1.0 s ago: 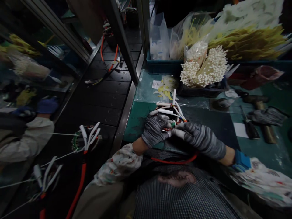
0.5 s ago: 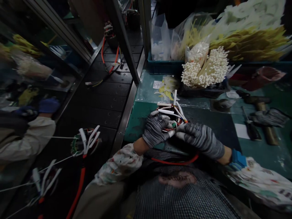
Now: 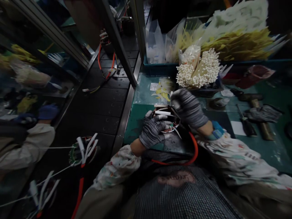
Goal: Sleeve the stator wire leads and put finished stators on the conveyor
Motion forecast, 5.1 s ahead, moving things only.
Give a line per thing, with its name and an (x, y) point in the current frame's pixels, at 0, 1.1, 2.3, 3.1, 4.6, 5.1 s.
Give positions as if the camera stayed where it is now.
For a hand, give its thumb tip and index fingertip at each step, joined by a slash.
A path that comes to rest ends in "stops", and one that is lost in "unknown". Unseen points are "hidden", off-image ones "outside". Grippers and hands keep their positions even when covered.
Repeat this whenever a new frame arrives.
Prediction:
left hand: (172, 133)/(169, 129) (170, 134)/(166, 130) (171, 135)/(166, 129) (170, 135)/(166, 131) (156, 134)/(154, 125) (166, 115)/(166, 109)
right hand: (174, 101)/(169, 98) (180, 84)/(178, 82) (195, 149)/(181, 148) (170, 126)/(166, 125) (212, 101)/(211, 99) unknown

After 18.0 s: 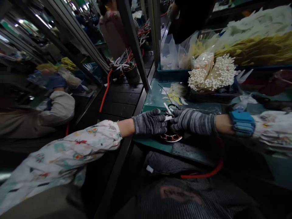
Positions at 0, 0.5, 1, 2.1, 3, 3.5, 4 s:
left hand: (162, 128)/(163, 133) (163, 135)/(168, 132) (182, 121)/(183, 112) (198, 136)/(197, 127) (170, 98)/(171, 98) (160, 97)/(164, 91) (177, 146)/(177, 134)
right hand: (173, 133)/(172, 130) (192, 137)/(185, 131) (215, 124)/(200, 116) (209, 131)/(212, 129) (173, 135)/(169, 130) (199, 113)/(191, 111) (195, 116)/(190, 113)

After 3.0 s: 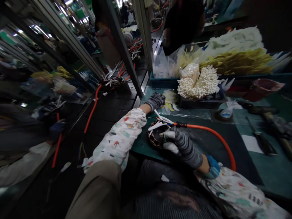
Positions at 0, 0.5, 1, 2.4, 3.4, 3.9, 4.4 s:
stator with orange cable and white sleeves: (160, 134) (163, 134) (163, 135) (174, 150) (178, 147) (185, 145) (168, 130)
left hand: (163, 105)/(164, 104) (152, 105)/(156, 99) (169, 154)/(169, 141) (171, 162)/(172, 138) (182, 160)/(170, 131) (182, 156)/(179, 130) (165, 134)/(162, 112)
right hand: (164, 143)/(159, 137) (187, 120)/(181, 118) (184, 123)/(180, 120) (175, 154)/(173, 139) unknown

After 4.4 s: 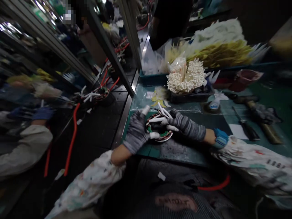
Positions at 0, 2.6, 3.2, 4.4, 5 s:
left hand: (158, 131)/(153, 109) (170, 139)/(164, 136) (170, 139)/(163, 134) (154, 135)/(158, 134) (165, 141)/(158, 134)

